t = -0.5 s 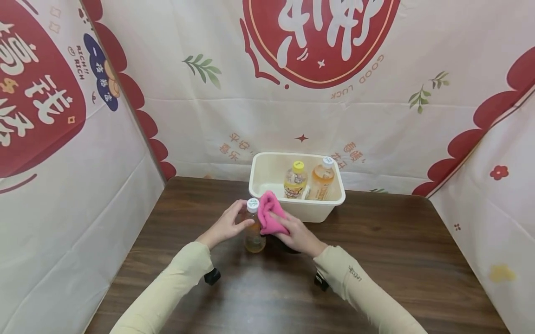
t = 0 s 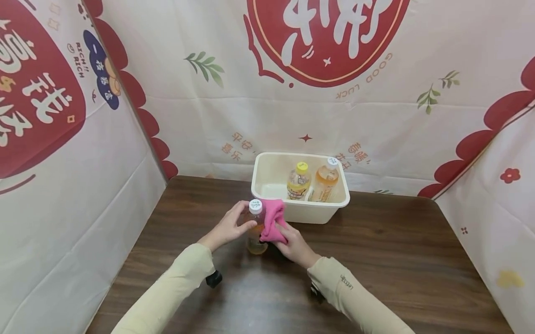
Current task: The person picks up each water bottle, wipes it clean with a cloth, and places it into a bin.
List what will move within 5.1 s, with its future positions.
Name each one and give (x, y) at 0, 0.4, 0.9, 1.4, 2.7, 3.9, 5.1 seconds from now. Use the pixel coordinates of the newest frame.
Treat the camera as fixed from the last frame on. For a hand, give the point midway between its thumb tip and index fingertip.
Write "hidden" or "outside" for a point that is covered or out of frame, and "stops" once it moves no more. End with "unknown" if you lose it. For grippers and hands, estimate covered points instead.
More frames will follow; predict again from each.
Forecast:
pink and black cloth: (273, 220) (274, 241) (274, 218) (274, 222) (287, 221) (374, 265) (378, 262)
right hand: (276, 233) (280, 252) (282, 230) (278, 237) (294, 234) (372, 267) (374, 262)

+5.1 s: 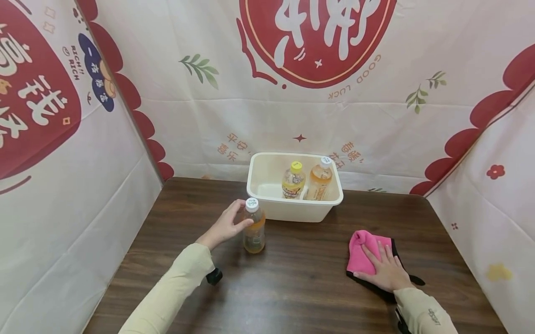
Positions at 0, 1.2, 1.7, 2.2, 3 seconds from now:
white-capped bottle of amber tea: (254, 228) (254, 229) (254, 228) (257, 188) (266, 164)
left hand: (261, 214) (261, 214) (261, 213) (262, 164) (275, 143)
right hand: (368, 258) (346, 200) stops

